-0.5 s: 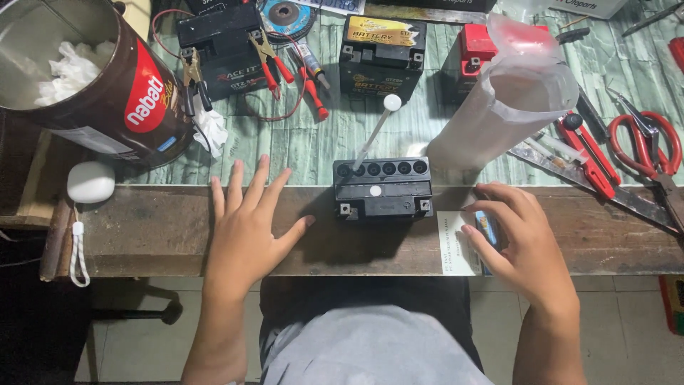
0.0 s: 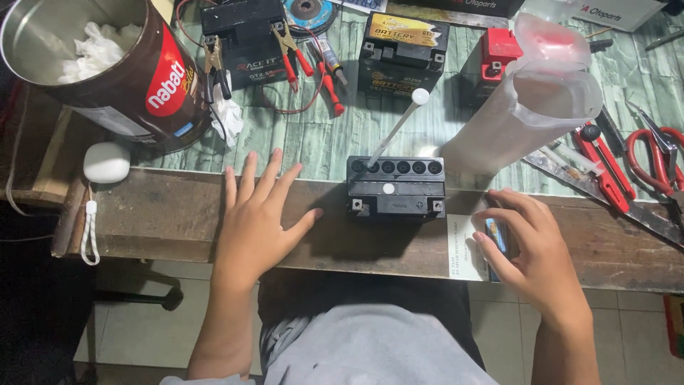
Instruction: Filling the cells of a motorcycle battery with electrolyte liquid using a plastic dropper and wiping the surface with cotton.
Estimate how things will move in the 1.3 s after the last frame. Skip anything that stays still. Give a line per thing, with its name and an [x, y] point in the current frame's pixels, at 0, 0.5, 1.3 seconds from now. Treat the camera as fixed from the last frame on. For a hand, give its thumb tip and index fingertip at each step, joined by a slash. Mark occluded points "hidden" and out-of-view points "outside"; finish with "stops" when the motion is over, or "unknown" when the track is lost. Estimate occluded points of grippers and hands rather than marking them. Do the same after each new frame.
left hand: [317, 212]/[300, 165] [315, 211]/[285, 158] [313, 210]/[286, 158]

